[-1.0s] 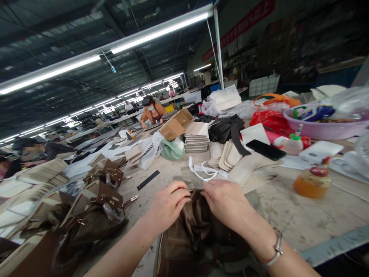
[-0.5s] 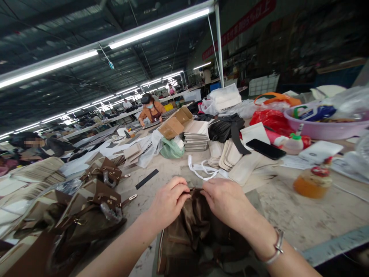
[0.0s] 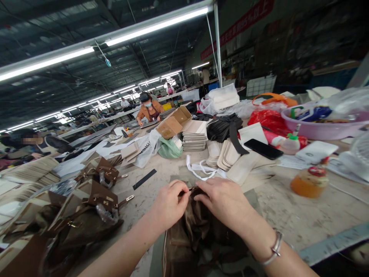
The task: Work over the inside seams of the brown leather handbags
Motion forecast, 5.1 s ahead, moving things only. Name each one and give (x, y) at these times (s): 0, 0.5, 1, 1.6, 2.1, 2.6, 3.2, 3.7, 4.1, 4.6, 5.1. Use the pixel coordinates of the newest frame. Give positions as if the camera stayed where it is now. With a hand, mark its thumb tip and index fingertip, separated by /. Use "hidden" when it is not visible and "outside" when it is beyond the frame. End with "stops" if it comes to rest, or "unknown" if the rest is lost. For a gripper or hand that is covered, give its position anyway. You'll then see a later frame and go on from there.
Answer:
left hand: (185, 192)/(189, 195) (185, 198)/(183, 199) (186, 196)/(184, 203) (185, 195)/(182, 203) (186, 197)/(190, 195) (187, 194)/(188, 200) (188, 194)/(189, 199) (183, 196)/(183, 200) (181, 195)/(179, 203) (182, 194)/(181, 203) (188, 196)/(192, 193)
right hand: (199, 195)/(202, 192) (203, 187)/(205, 194) (203, 185)/(205, 190) (194, 193)/(192, 194) (195, 193)/(196, 198) (195, 190)/(196, 191) (197, 190)/(194, 188) (197, 189)/(196, 191) (198, 189)/(198, 192) (199, 188)/(197, 190) (196, 192)/(193, 189)

